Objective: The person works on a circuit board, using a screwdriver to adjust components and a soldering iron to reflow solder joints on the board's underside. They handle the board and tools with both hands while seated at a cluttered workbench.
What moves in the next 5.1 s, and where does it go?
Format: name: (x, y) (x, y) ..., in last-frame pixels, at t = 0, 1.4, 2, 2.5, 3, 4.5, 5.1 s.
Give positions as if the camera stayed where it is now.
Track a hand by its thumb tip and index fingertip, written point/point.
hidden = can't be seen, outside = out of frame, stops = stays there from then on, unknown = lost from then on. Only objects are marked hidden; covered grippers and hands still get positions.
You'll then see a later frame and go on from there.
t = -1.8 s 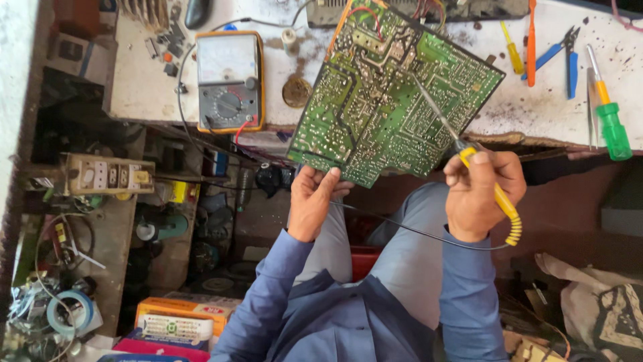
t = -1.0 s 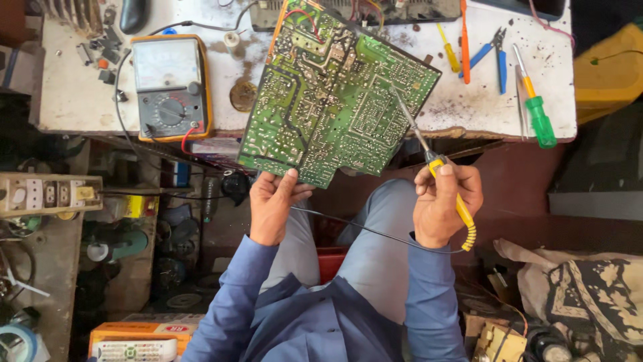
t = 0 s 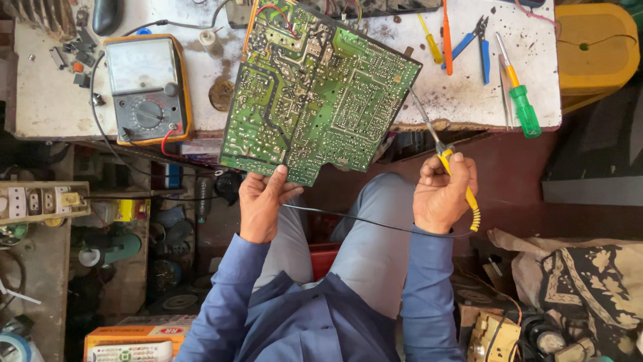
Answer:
green circuit board: (315, 88) (317, 89) (317, 89) (316, 89) (316, 91) (329, 90) (323, 93)
yellow-handled soldering iron: (446, 158) (435, 159) (435, 158) (433, 161) (477, 167) (259, 146) (434, 160)
left hand: (281, 168)/(282, 166) (282, 169)/(283, 162) (283, 169)/(285, 162) (281, 168)/(283, 164) (283, 167)/(285, 158) (299, 176)/(302, 177) (293, 167)/(303, 170)
right hand: (461, 157)/(452, 161) (447, 160)/(439, 163) (449, 159)/(439, 165) (442, 161)/(439, 165) (496, 169)/(482, 168) (257, 145)/(262, 137) (445, 158)/(441, 168)

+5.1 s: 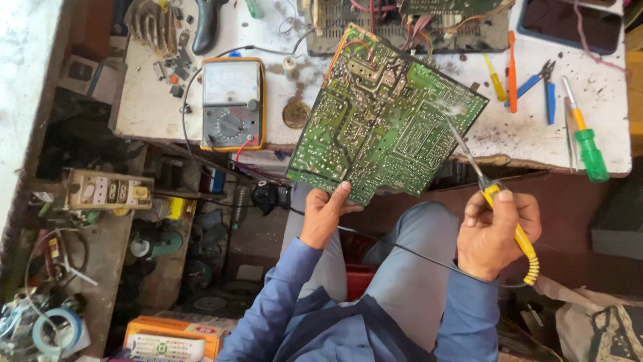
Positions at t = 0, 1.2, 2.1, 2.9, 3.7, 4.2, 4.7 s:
yellow-handled soldering iron: (493, 194) (459, 184) (442, 177) (436, 180) (535, 202) (557, 214) (578, 195)
right hand: (507, 194)/(500, 203) (469, 183)/(469, 185) (453, 177)/(449, 182) (447, 178)/(441, 185) (552, 201)/(536, 201) (577, 216)/(561, 218) (590, 192)/(583, 205)

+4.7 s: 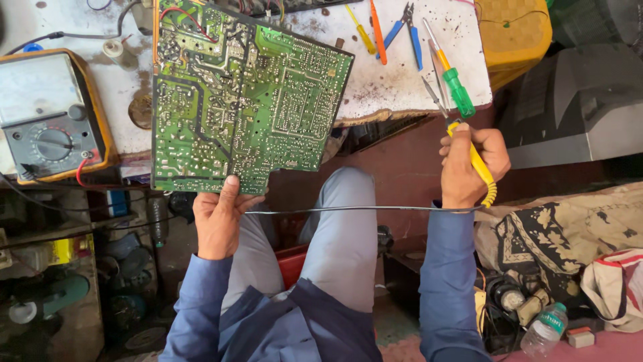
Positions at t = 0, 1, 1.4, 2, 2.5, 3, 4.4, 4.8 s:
yellow-handled soldering iron: (455, 130) (458, 125) (462, 133) (434, 131) (419, 141) (421, 137) (348, 148) (346, 146)
left hand: (231, 178)/(245, 176) (231, 178)/(246, 175) (231, 178)/(246, 177) (229, 180)/(243, 181) (228, 179)/(241, 176) (230, 179)/(243, 179) (222, 197)/(226, 192) (215, 204)/(219, 199)
right hand: (463, 124)/(461, 138) (467, 120)/(465, 134) (472, 127)/(467, 143) (441, 125)/(442, 142) (426, 135)/(428, 151) (428, 132)/(429, 149) (363, 137)/(352, 152) (360, 135)/(351, 148)

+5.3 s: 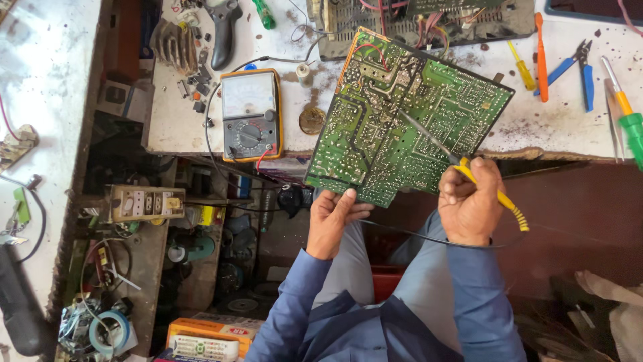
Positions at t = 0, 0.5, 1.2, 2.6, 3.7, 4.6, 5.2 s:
yellow-handled soldering iron: (463, 168) (459, 163) (461, 158) (435, 174) (440, 171) (448, 172) (443, 177)
right hand: (481, 162)/(474, 167) (476, 157)/(471, 161) (476, 153)/(474, 153) (449, 171)/(442, 175) (457, 169)/(450, 174) (465, 168)/(455, 177) (457, 175)/(451, 181)

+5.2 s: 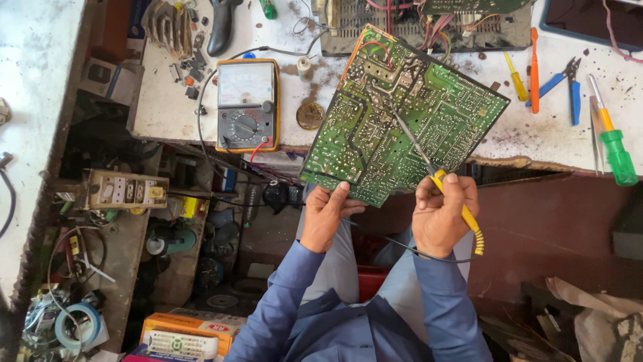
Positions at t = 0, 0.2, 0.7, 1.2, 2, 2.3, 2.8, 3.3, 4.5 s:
yellow-handled soldering iron: (439, 178) (439, 177) (443, 174) (452, 173) (455, 196) (447, 195) (442, 197) stops
right hand: (454, 177)/(447, 183) (451, 178)/(447, 181) (452, 176)/(453, 170) (467, 171)/(463, 177) (467, 195)/(465, 199) (457, 193)/(458, 199) (451, 198)/(450, 197) stops

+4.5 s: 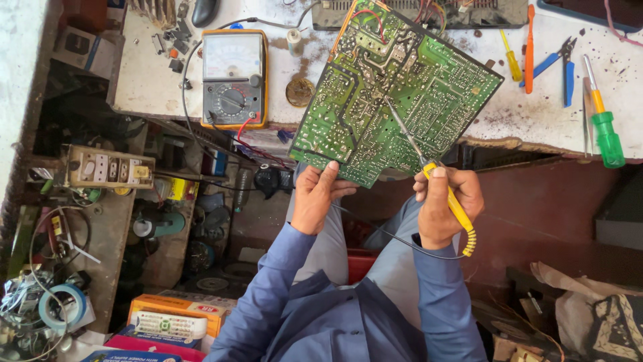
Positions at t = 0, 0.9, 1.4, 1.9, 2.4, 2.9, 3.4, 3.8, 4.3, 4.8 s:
yellow-handled soldering iron: (431, 171) (447, 153) (439, 149) (421, 160) (425, 160) (422, 157) (441, 149) (440, 147) stops
right hand: (442, 170)/(439, 174) (462, 149)/(456, 160) (456, 145)/(447, 154) (435, 161)/(426, 166) (435, 161)/(434, 164) (427, 158)/(433, 154) (456, 146)/(449, 154) (455, 141)/(442, 149) (456, 140)/(448, 145) (460, 139)/(452, 144)

